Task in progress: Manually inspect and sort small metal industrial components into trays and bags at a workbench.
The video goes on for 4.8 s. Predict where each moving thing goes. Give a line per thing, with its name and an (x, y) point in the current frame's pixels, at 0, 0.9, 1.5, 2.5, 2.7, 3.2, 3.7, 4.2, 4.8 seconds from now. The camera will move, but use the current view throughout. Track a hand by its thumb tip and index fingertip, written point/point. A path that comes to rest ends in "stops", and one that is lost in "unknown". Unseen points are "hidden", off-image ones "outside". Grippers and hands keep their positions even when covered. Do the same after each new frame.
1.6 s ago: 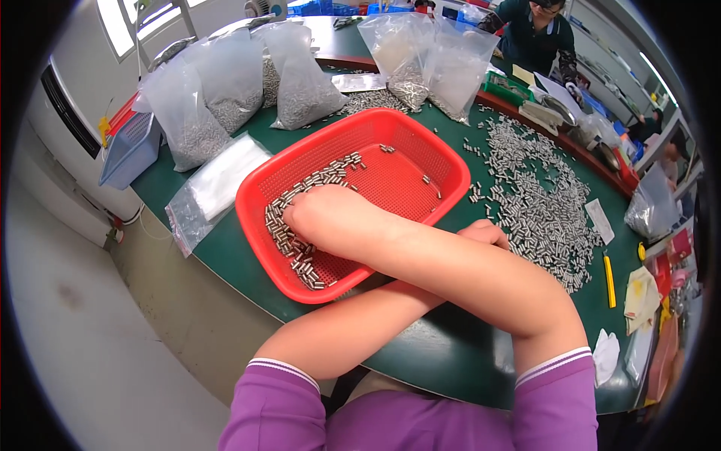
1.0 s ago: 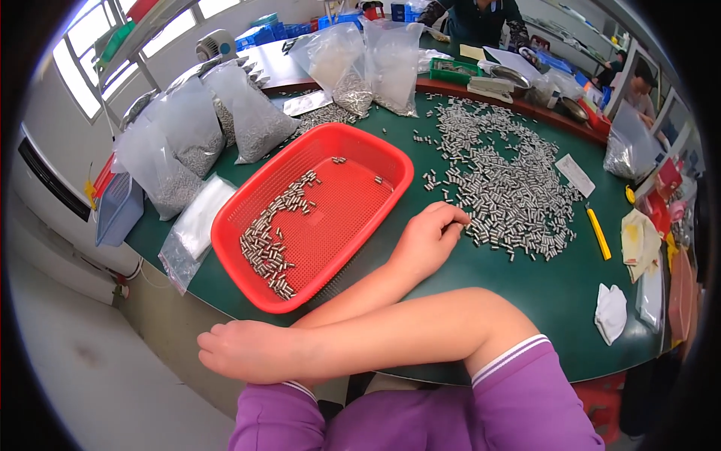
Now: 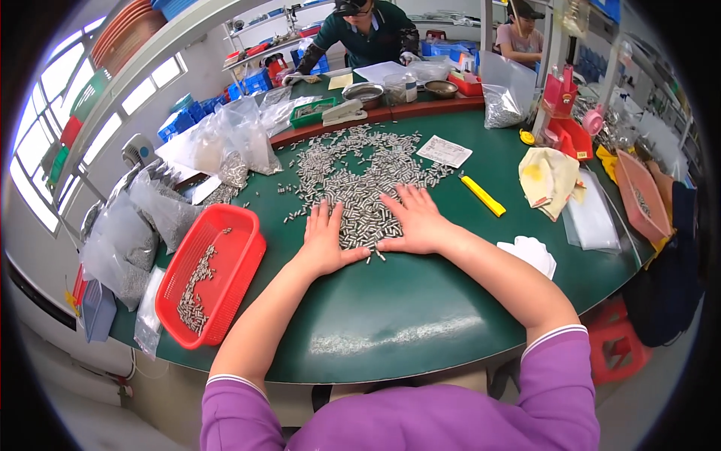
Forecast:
white printed paper card: (444, 151) (441, 152) (480, 144) (393, 163) (398, 159) (411, 154) (246, 174) (342, 137) (435, 182)
scoop of small metal pins: hidden hidden hidden (391, 172) (397, 165) (411, 159) (254, 178) hidden hidden
left hand: (366, 256)/(336, 203) (327, 206)/(301, 189) (316, 192)/(294, 184) (374, 161)/(377, 156) (378, 155)/(382, 148) (390, 148)/(392, 149) (230, 168)/(240, 171) (210, 214)/(200, 204) (373, 241)/(336, 203)
right hand: (381, 246)/(385, 195) (450, 162)/(466, 142) (495, 149)/(494, 147) (403, 181)/(392, 164) (408, 177)/(397, 161) (418, 181)/(405, 161) (261, 194)/(247, 181) (363, 136)/(352, 130) (459, 182)/(443, 174)

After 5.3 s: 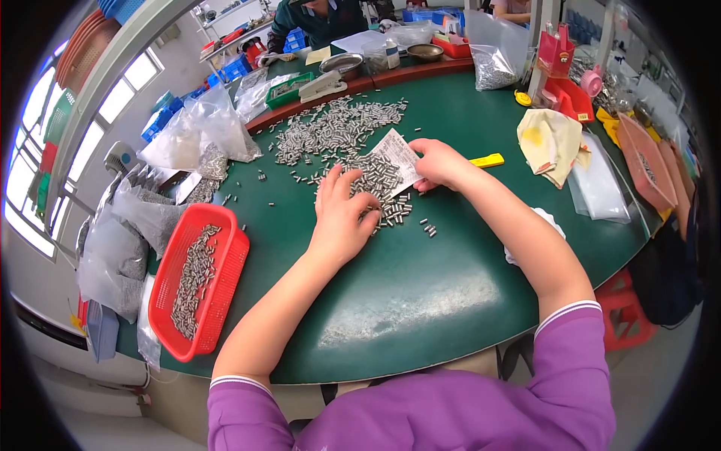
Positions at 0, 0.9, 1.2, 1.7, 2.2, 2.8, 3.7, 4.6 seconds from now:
white printed paper card: (395, 160) (392, 161) (392, 160) (394, 163) (387, 150) (308, 132) (455, 149) (379, 175)
scoop of small metal pins: hidden hidden hidden (372, 179) (382, 159) (314, 141) hidden hidden
scoop of small metal pins: hidden hidden hidden hidden hidden hidden (373, 208) (378, 181)
left hand: (372, 215)/(372, 206) (281, 378)/(275, 374) (253, 400)/(250, 395) (359, 187)/(332, 169) (379, 154)/(364, 143) (295, 131)/(285, 129) (321, 251)/(277, 210) (371, 172)/(356, 161)
right hand: (418, 165)/(400, 156) (415, 165)/(396, 158) (419, 168)/(398, 154) (415, 169)/(396, 160) (403, 172)/(388, 153) (323, 150)/(303, 137) (481, 154)/(464, 134) (390, 197)/(378, 170)

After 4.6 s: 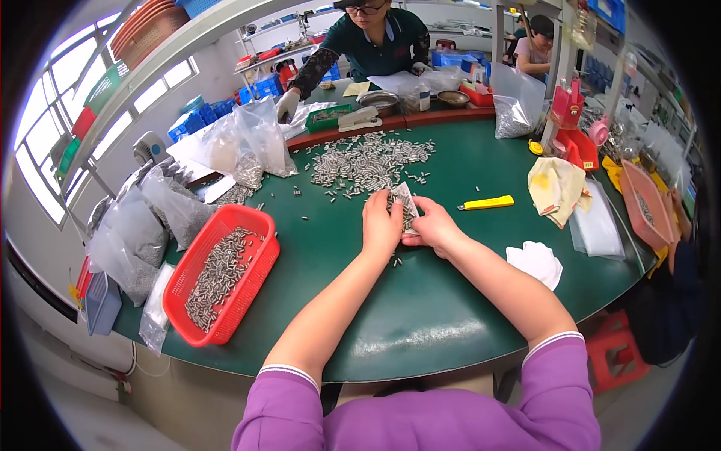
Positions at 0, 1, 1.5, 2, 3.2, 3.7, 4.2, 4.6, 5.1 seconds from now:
white printed paper card: (404, 205) (210, 232) (432, 137) (437, 150) (404, 166) (268, 176) (323, 151) (456, 189) (438, 179)
scoop of small metal pins: (402, 211) (220, 246) hidden hidden hidden hidden hidden hidden hidden
scoop of small metal pins: hidden hidden hidden hidden (408, 176) (287, 170) hidden hidden hidden
left hand: (397, 202)/(385, 191) (205, 221)/(207, 224) (300, 204)/(287, 188) (334, 175)/(323, 173) (386, 162)/(387, 159) (264, 157)/(271, 158) (221, 206)/(227, 206) (327, 209)/(308, 205) (357, 184)/(355, 176)
right hand: (412, 226)/(403, 202) (231, 228)/(223, 211) (451, 140)/(440, 130) (453, 157)/(443, 149) (411, 184)/(403, 166) (292, 184)/(278, 164) (358, 144)/(345, 129) (474, 191)/(461, 176) (440, 172)/(441, 163)

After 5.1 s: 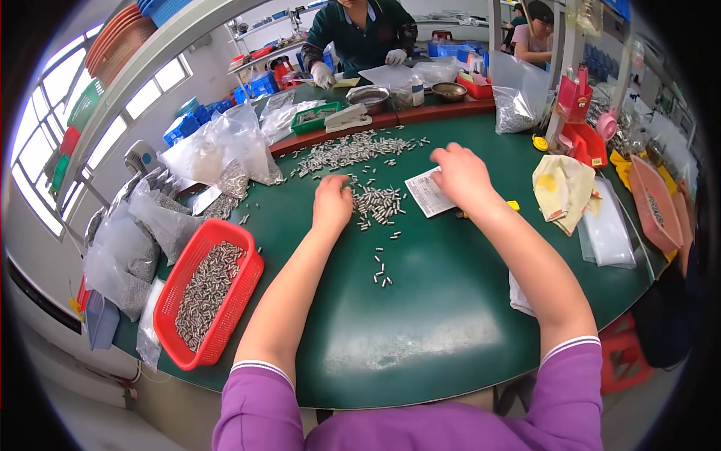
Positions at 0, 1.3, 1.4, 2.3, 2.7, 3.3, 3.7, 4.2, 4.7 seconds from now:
white printed paper card: (431, 192) (431, 192) (431, 192) (431, 192) (431, 191) (441, 179) (412, 191) (392, 188) (397, 177)
scoop of small metal pins: (377, 203) (377, 203) (377, 203) (377, 203) (377, 203) (377, 203) (381, 206) (387, 192) (396, 183)
left hand: (346, 189)/(344, 180) (351, 178)/(345, 174) (349, 170)/(344, 164) (121, 346)/(126, 343) (120, 381)/(101, 378) (343, 243)/(319, 216) (364, 191)/(353, 181) (373, 184)/(370, 175) (384, 176)/(378, 166)
right hand: (436, 174)/(436, 164) (400, 177)/(401, 174) (401, 167)/(401, 163) (414, 204)/(412, 196) (436, 201)/(453, 178) (459, 176)/(456, 168) (432, 194)/(427, 187) (394, 202)/(393, 190) (392, 192)/(394, 183)

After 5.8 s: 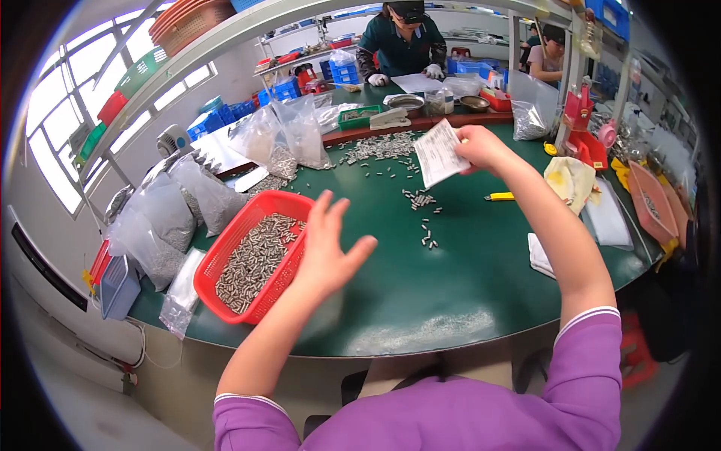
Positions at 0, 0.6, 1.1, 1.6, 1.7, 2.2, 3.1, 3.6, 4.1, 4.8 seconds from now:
white printed paper card: (440, 153) (441, 192) (465, 137) (438, 142) stops
left hand: (365, 244)/(336, 203) (414, 213)/(391, 178) (361, 158)/(341, 152) (374, 153)/(367, 148) (383, 153)/(377, 147) (398, 158)/(388, 147) (403, 160)/(393, 147) (407, 162)/(399, 151) unknown
right hand: (451, 155)/(445, 148) (455, 185)/(443, 179) (476, 138)/(469, 134) (452, 145)/(444, 141) (447, 147)/(441, 142) (410, 153)/(410, 149) (421, 157)/(420, 157) (412, 159)/(412, 161) (393, 88)/(395, 82) (498, 140)/(499, 136)

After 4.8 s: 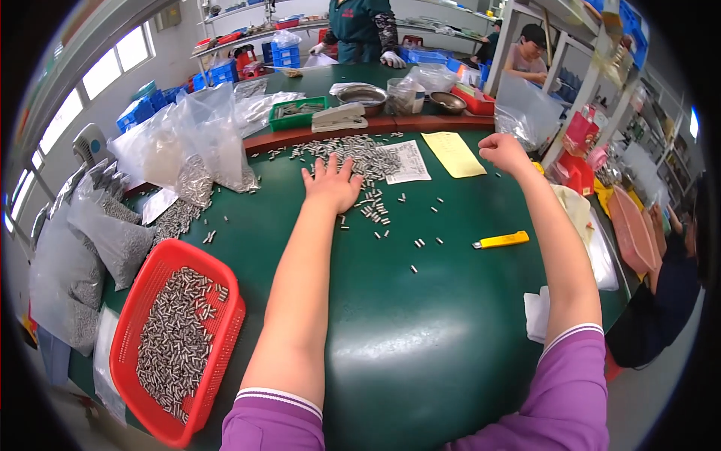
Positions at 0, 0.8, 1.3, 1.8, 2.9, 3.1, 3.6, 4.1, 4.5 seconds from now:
white printed paper card: (403, 161) (399, 158) (376, 158) (421, 192) (485, 186) (472, 192) (385, 183) (385, 183) (277, 167)
scoop of small metal pins: (366, 158) (359, 162) (366, 164) (410, 189) hidden hidden hidden hidden hidden
scoop of small metal pins: hidden hidden hidden (351, 195) (351, 195) (351, 195) (366, 192) hidden hidden
left hand: (358, 177)/(347, 159) (328, 152)/(318, 151) (347, 153)/(348, 148) (384, 172)/(384, 165) (305, 215)/(280, 193) (304, 207)/(281, 193) (352, 175)/(340, 166) (366, 171)/(350, 164) (262, 154)/(242, 159)
right hand: (480, 153)/(479, 148) (407, 162)/(407, 159) (378, 171)/(373, 159) (418, 198)/(412, 183) (486, 178)/(478, 168) (477, 187)/(469, 177) (397, 180)/(388, 175) (383, 192)/(379, 178) (282, 184)/(274, 168)

